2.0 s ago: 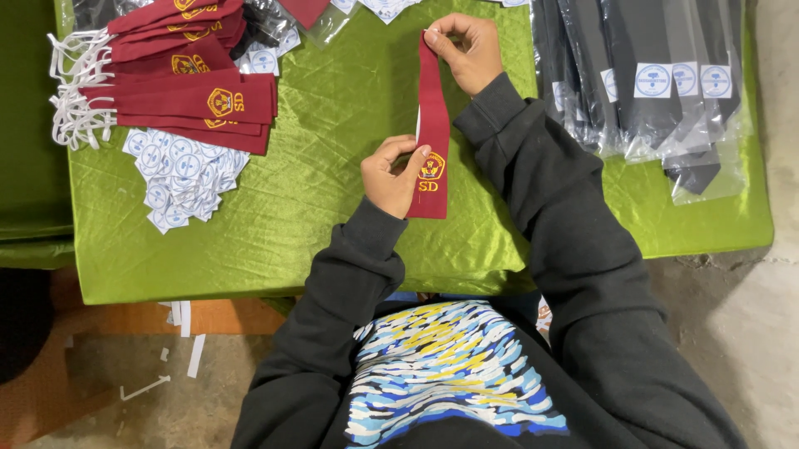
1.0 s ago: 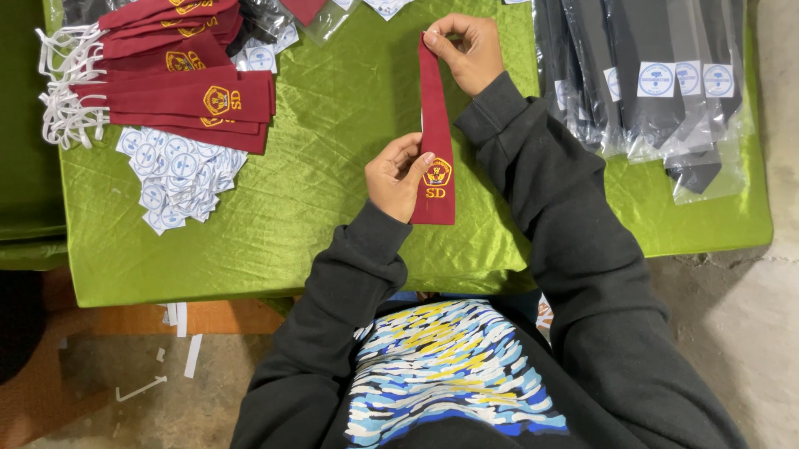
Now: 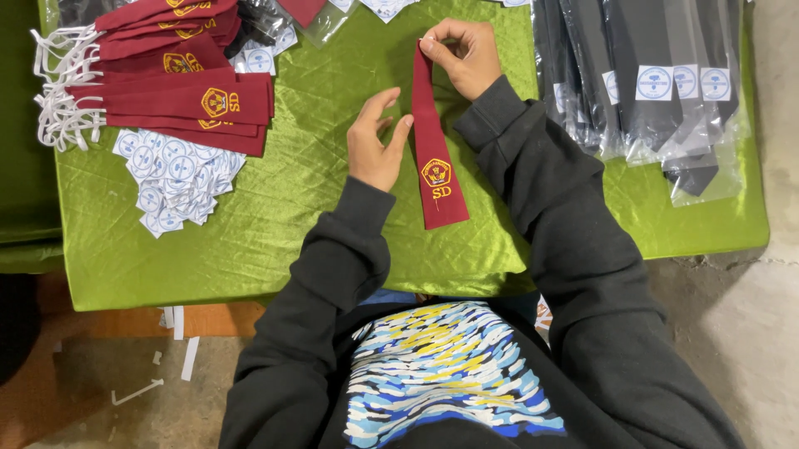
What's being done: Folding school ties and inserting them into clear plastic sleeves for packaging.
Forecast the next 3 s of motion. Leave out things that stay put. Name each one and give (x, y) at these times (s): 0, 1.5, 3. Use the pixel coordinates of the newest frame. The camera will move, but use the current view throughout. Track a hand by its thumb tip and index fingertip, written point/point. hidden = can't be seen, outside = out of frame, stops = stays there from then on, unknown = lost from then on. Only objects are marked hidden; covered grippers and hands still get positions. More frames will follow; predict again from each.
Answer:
left hand: (410, 118)/(400, 92) (423, 157)/(419, 145) (430, 163)/(427, 150)

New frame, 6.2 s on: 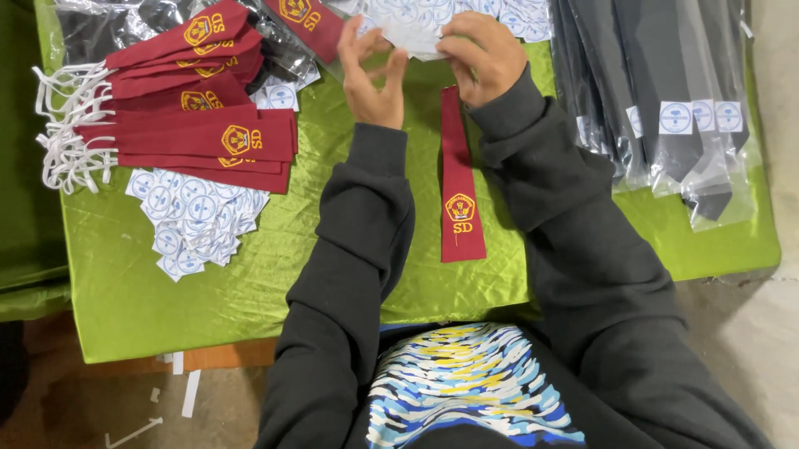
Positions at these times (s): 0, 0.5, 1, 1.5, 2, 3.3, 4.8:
maroon school tie with gold SD emblem: (458, 177) (458, 177) (458, 177) (458, 177) (458, 177) (464, 182) (477, 184)
clear plastic sleeve: (409, 34) (445, 42) (416, 40) (425, 34) (434, 43) (444, 50) (446, 57)
left hand: (411, 63)/(362, 23) (424, 65)/(432, 51) (407, 53)/(404, 42) (419, 56)/(411, 41) (421, 64)/(389, 23) (448, 111)/(424, 81) (453, 108)/(445, 117)

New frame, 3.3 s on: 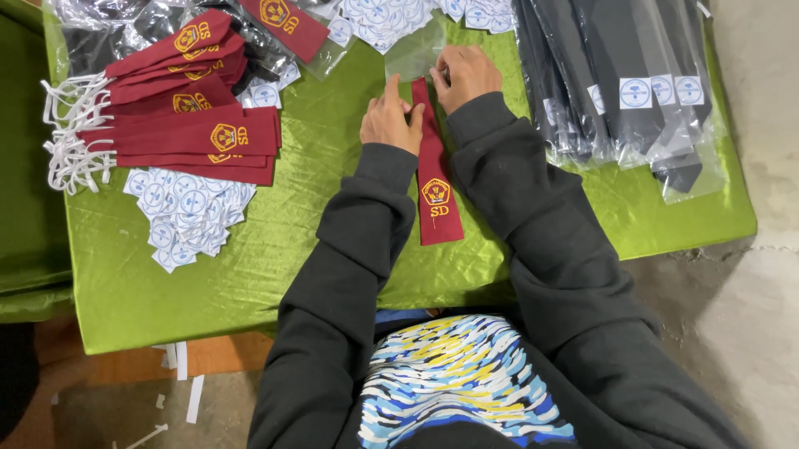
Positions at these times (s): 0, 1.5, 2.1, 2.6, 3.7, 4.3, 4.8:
maroon school tie with gold SD emblem: (432, 165) (436, 162) (435, 162) (429, 161) (435, 143) (410, 159) (350, 100)
clear plastic sleeve: (416, 47) (415, 52) (412, 54) (420, 103) (434, 137) (414, 155) (364, 112)
left hand: (422, 105)/(398, 76) (423, 98)/(416, 108) (444, 240)/(426, 230) (442, 235)/(416, 241) (433, 238)/(439, 243) (397, 216)/(381, 197) (375, 135)/(326, 88)
right hand: (435, 66)/(445, 74) (434, 75)/(445, 82) (434, 77)/(445, 84) (455, 162)/(464, 166) (458, 216)/(467, 217) (463, 214)/(462, 216) (459, 236)/(480, 198)

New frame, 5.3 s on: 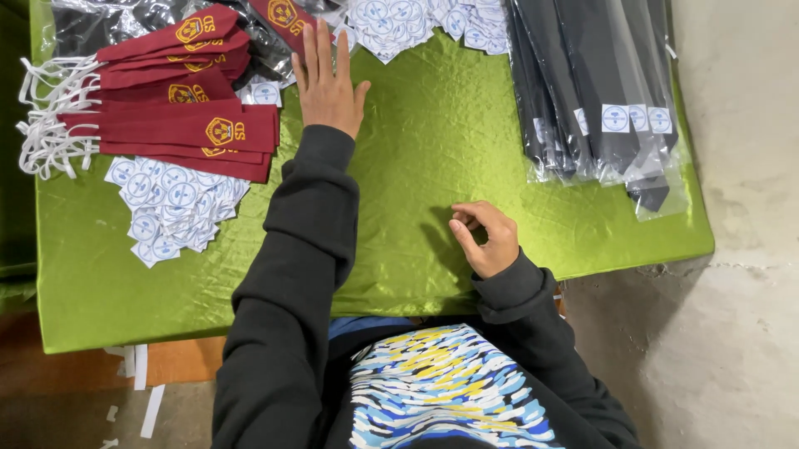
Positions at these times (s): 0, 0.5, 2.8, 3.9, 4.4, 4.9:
maroon school tie with gold SD emblem and white loop: (177, 126) (177, 126) (177, 126) (378, 120) (386, 110) (385, 110)
left hand: (363, 72)/(339, 28) (338, 35)/outside unknown
right hand: (453, 224)/(454, 207) (455, 219)/(455, 207) (424, 116)/(420, 91) (429, 102)/(424, 117) (437, 91)/(441, 112) (435, 91)/(441, 109)

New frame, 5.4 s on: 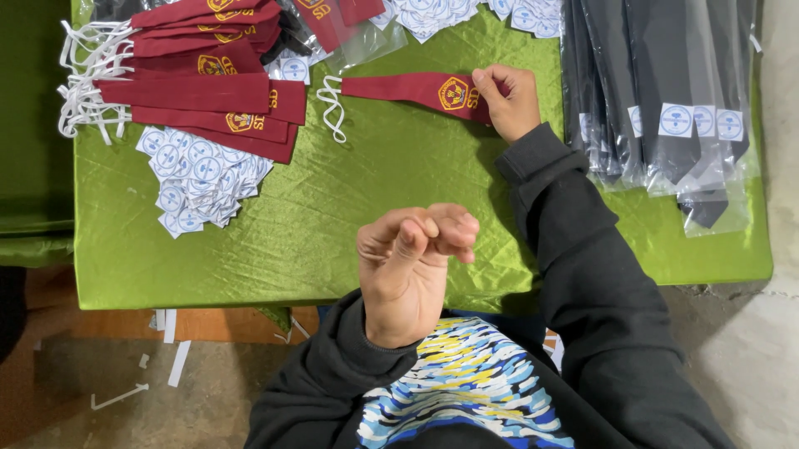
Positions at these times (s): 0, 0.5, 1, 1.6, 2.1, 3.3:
left hand: (415, 231)/(438, 229) outside/(374, 403) outside/(416, 448) (425, 291)/(440, 231) (443, 140)/(453, 165) (450, 123)/(439, 81)
right hand: (475, 71)/(481, 95) (476, 73)/(481, 95) (473, 75)/(470, 92) (472, 73)/(477, 95) (473, 70)/(479, 94) (429, 134)/(432, 81)

